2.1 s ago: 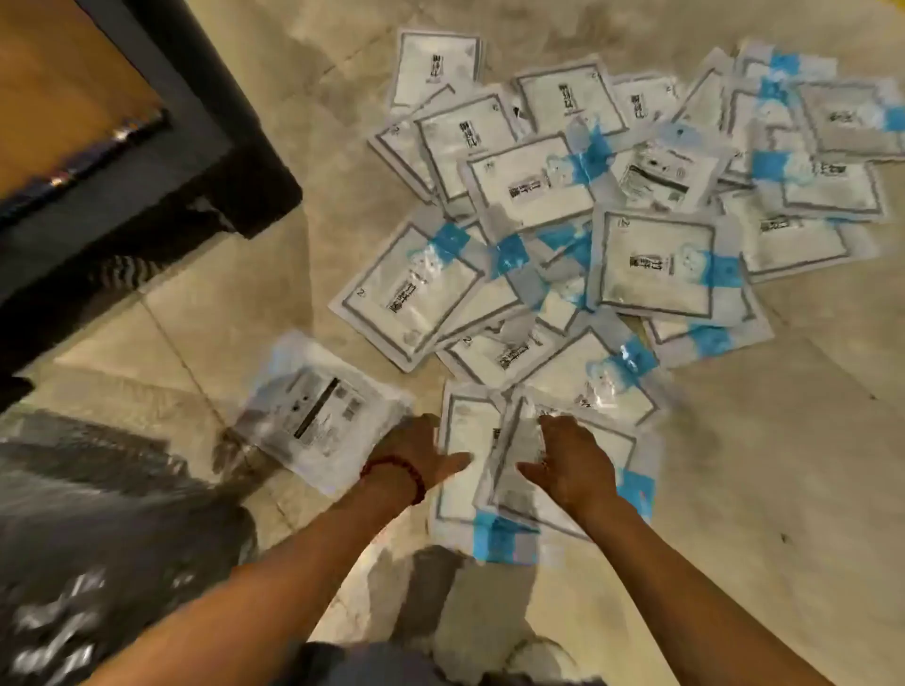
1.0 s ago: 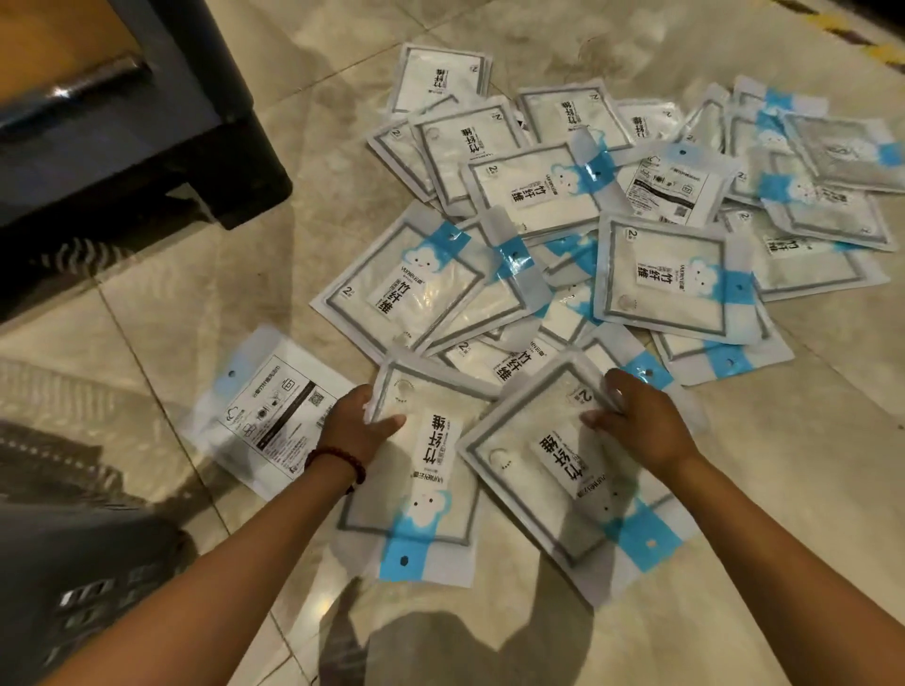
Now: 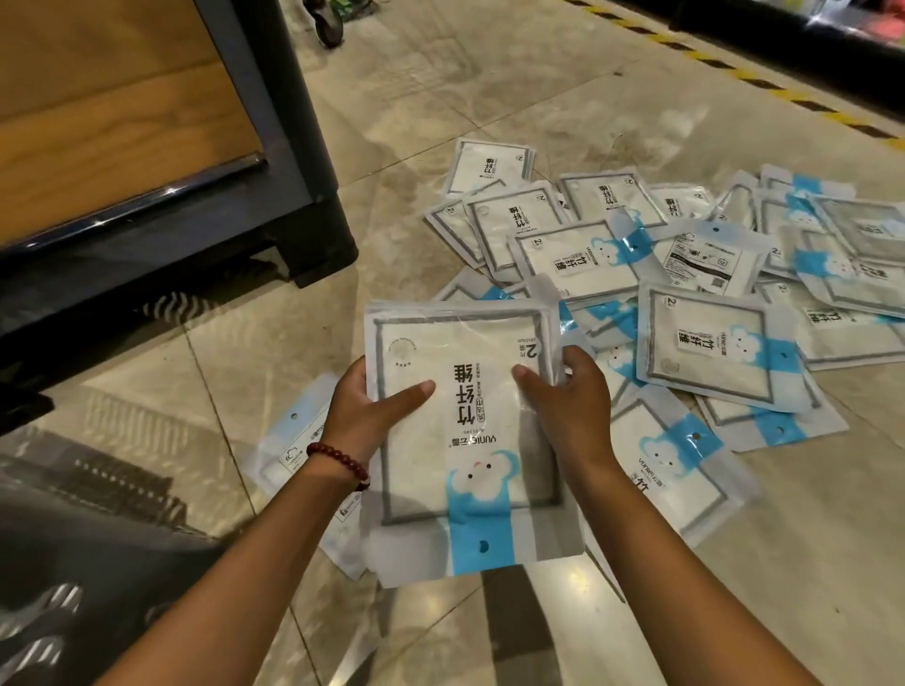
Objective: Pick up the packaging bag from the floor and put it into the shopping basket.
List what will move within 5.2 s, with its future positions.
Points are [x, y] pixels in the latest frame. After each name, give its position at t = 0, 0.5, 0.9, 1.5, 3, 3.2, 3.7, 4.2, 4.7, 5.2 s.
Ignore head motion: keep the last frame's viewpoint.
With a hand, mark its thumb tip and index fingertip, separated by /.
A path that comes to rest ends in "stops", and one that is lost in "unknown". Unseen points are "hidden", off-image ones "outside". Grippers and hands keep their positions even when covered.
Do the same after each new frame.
white and blue packaging bag: [470, 438] [446, 443] [450, 450] [435, 448] [430, 520] [428, 511] [436, 500] [440, 471] [207, 247] hidden
white and blue packaging bag: [653, 474] [641, 481] [646, 481] [675, 441] [416, 395] [412, 388] [406, 375] [412, 286] hidden hidden
white and blue packaging bag: [544, 347] [544, 347] [544, 347] [544, 347] [544, 347] [531, 344] [541, 331] [614, 245] outside hidden
left hand: [432, 379]/[410, 360] [409, 394]/[394, 373] [416, 403]/[399, 380] [396, 397]/[383, 379] [363, 396]/[351, 385] [360, 394]/[349, 382] [365, 381]/[352, 373] [371, 311]/[354, 295] outside unknown
right hand: [517, 361]/[536, 363] [640, 479]/[673, 499] [632, 502]/[698, 544] [695, 445]/[718, 432] [525, 381]/[529, 399] [513, 377]/[521, 386] [551, 355]/[552, 341] [678, 263]/[672, 261] outside outside

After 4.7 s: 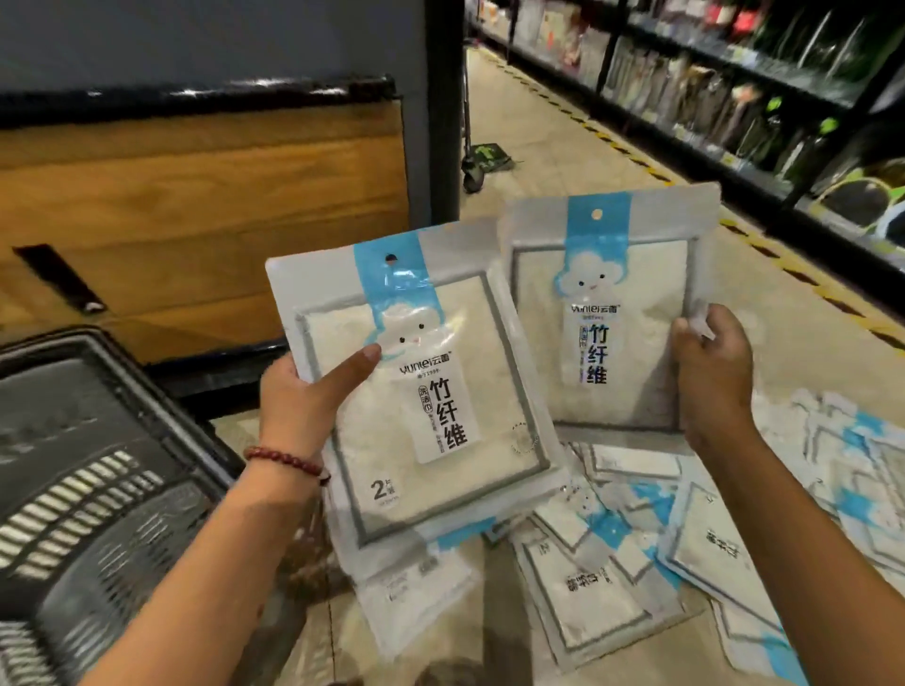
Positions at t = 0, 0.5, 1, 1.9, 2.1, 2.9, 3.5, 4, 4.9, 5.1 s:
white and blue packaging bag: [452, 540] [57, 657] [117, 655] [160, 654] hidden hidden hidden hidden hidden hidden
white and blue packaging bag: [417, 389] outside outside [102, 601] [117, 604] hidden hidden hidden hidden hidden
white and blue packaging bag: [608, 314] [197, 288] [39, 467] [121, 520] [126, 524] [99, 597] [121, 596] [74, 656] hidden hidden
left hand: [372, 352]/[356, 330] outside outside [68, 587]/[37, 603] [76, 608]/[2, 612] [64, 614]/[43, 635] [98, 635]/[77, 633] [104, 509]/[92, 501] [507, 575]/[500, 565] [509, 570]/[504, 566]
right hand: [675, 319]/[673, 327] [286, 254]/[271, 251] [131, 389]/[126, 394] [172, 492]/[170, 481] [169, 491]/[170, 483] [115, 516]/[121, 510] [198, 510]/[162, 471] [217, 516]/[190, 470] [596, 602]/[627, 628] [599, 602]/[637, 624]

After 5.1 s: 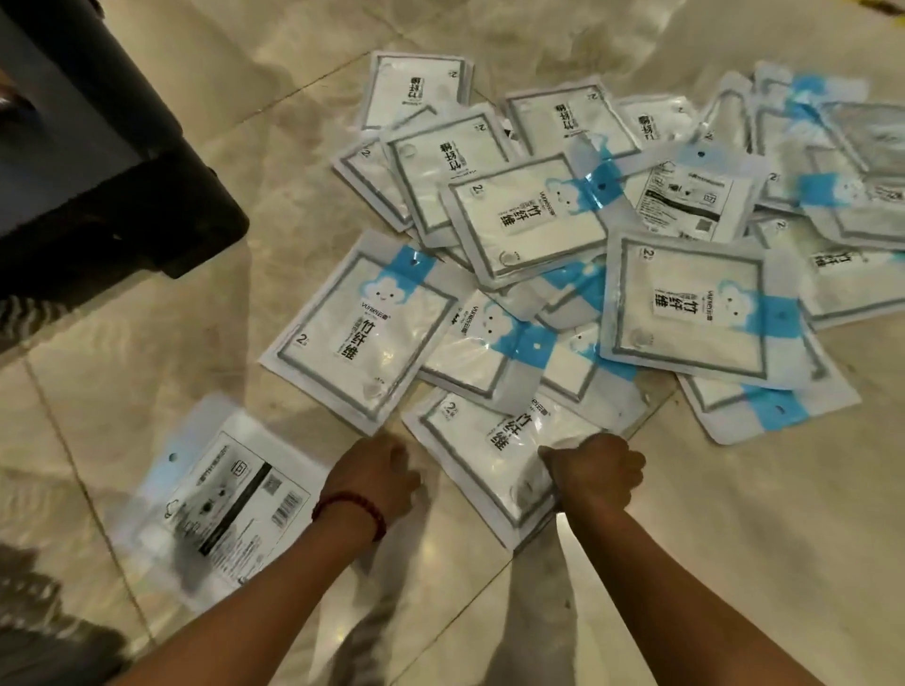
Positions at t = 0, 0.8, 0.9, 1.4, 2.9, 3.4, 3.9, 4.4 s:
white and blue packaging bag: [509, 446] [537, 532] [510, 525] [330, 458] [316, 443] hidden hidden hidden
white and blue packaging bag: [363, 331] [363, 331] [363, 331] [363, 331] [431, 406] [218, 381] [81, 405] [213, 404]
white packaging bag with barcode label: [226, 506] [226, 506] [226, 506] [226, 506] [226, 506] [226, 506] [239, 557] [425, 432]
left hand: [412, 465]/[404, 461] [484, 447]/[449, 439] [488, 454]/[454, 436] [291, 427]/[269, 413] [300, 355]/[311, 379] [137, 365]/[115, 379] [10, 395]/outside [174, 386]/[146, 385]
right hand: [545, 448]/[599, 451] [610, 514]/[634, 508] [584, 506]/[601, 484] [452, 397]/[465, 385] [530, 413]/[532, 357] [377, 446]/[384, 420] [296, 514]/[315, 467] [481, 437]/[487, 411]

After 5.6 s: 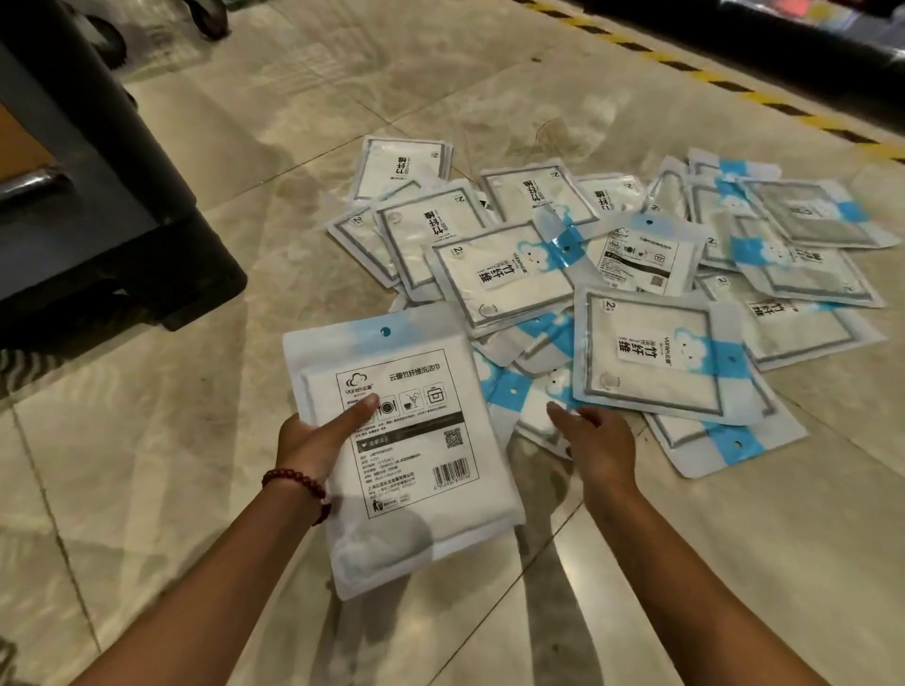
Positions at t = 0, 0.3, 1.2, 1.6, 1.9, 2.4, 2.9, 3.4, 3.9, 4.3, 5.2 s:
white packaging bag with barcode label: [406, 441] [506, 371] [501, 437] hidden hidden hidden hidden hidden hidden hidden hidden
white and blue packaging bag: [662, 354] [659, 350] [594, 370] [493, 446] [442, 469] [403, 424] [367, 414] [367, 406] [24, 242] hidden hidden
white and blue packaging bag: [506, 272] [506, 272] [506, 272] [506, 272] [506, 272] [506, 272] [508, 269] [515, 316] [455, 82] hidden hidden
left hand: [382, 399]/[370, 394] [442, 374]/[429, 362] [430, 387]/[418, 386] [411, 383]/[404, 400] [391, 413]/[383, 410] [350, 374]/[345, 376] [313, 373]/[311, 369] [309, 355]/[298, 351] outside unknown
right hand: [553, 400]/[563, 409] [607, 370]/[617, 389] [653, 436]/[662, 396] [572, 473]/[571, 429] [522, 470]/[507, 445] [515, 323]/[524, 335] [489, 312]/[509, 325] [556, 359]/[571, 337] [586, 188]/[585, 110] unknown

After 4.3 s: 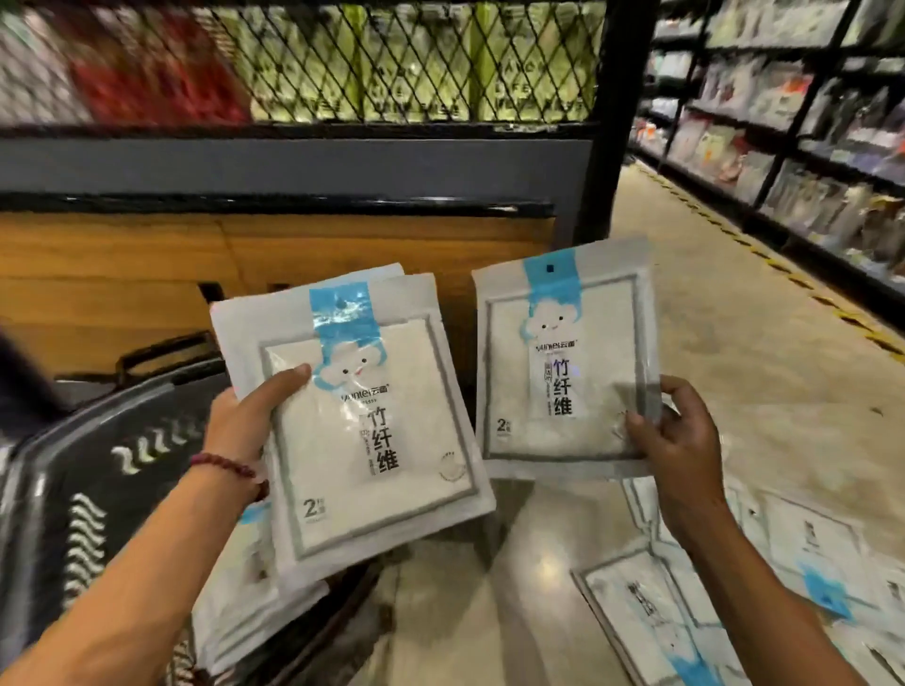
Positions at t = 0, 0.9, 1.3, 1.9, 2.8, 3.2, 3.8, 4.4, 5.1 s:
white and blue packaging bag: [368, 424] [211, 526] [247, 562] [266, 578] [260, 620] [260, 620] [260, 620] hidden hidden
white and blue packaging bag: [566, 361] [219, 394] [211, 430] [246, 456] [224, 473] [226, 547] [239, 544] [239, 544] hidden
left hand: [306, 370]/[299, 365] [149, 493]/[143, 494] [199, 515]/[189, 534] [213, 547]/[184, 563] [212, 518]/[202, 519] [196, 571]/[173, 580] [243, 523]/[219, 520] [559, 469]/[548, 440] [656, 591]/[638, 565]
right hand: [623, 419]/[630, 389] [290, 412]/[273, 394] [279, 451]/[265, 431] [294, 471]/[282, 450] [281, 463]/[270, 454] [338, 452]/[333, 392] [328, 445]/[327, 387] [656, 602]/[676, 572] [762, 647]/[770, 643]

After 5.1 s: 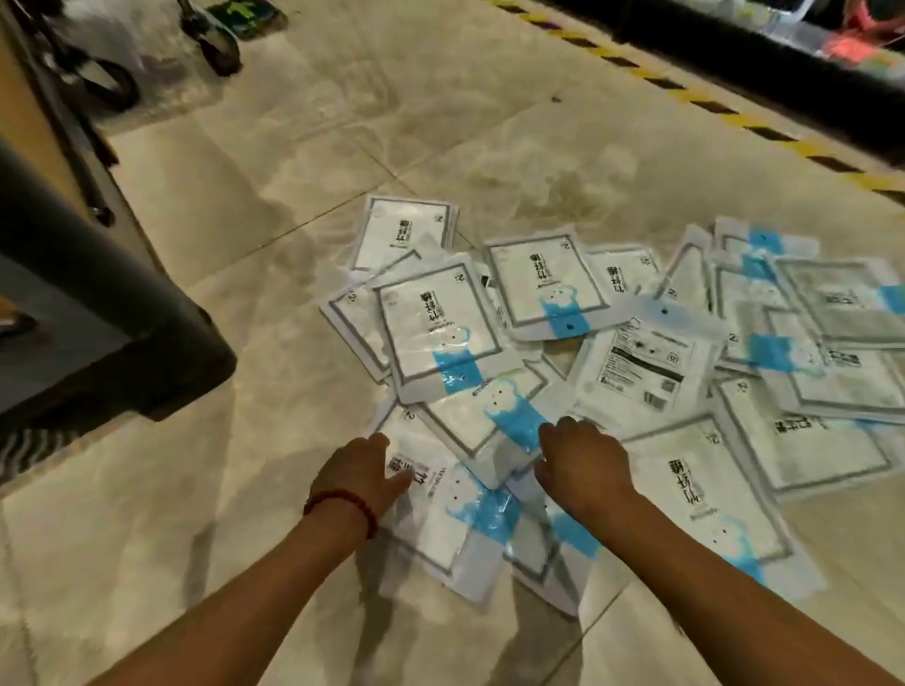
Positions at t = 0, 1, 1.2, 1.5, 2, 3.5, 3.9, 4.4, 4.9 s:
white and blue packaging bag: [488, 413] [470, 449] [469, 476] [430, 457] [344, 430] [257, 494] hidden hidden hidden
white and blue packaging bag: [441, 325] [441, 325] [441, 325] [441, 325] [441, 325] [369, 410] [328, 482] [369, 466] [370, 465]
left hand: [420, 465]/[395, 442] [408, 428]/[385, 421] [415, 440]/[379, 435] [403, 442]/[391, 437] [319, 422]/[301, 411] [237, 472]/[214, 468] [296, 474]/[282, 463] [338, 464]/[317, 442] [343, 462]/[319, 445]
right hand: [540, 447]/[547, 432] [510, 436]/[520, 433] [509, 474]/[518, 453] [486, 466]/[484, 447] [459, 347]/[486, 327] [428, 417]/[425, 385] [382, 470]/[382, 430] [522, 422]/[548, 397] [515, 435]/[547, 382]

